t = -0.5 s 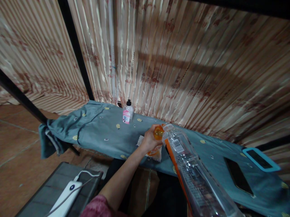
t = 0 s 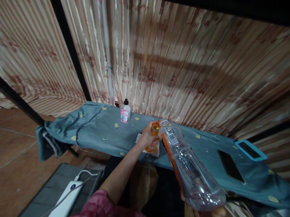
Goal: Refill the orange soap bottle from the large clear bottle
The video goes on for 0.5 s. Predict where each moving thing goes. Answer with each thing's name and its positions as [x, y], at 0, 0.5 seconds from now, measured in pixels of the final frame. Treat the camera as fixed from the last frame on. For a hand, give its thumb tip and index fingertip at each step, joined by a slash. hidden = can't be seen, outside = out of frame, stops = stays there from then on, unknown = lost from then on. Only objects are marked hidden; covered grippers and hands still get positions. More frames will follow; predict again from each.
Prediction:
large clear plastic bottle: [189, 166] [185, 162]
right hand: [219, 201]/[195, 178] [202, 191]/[192, 181]

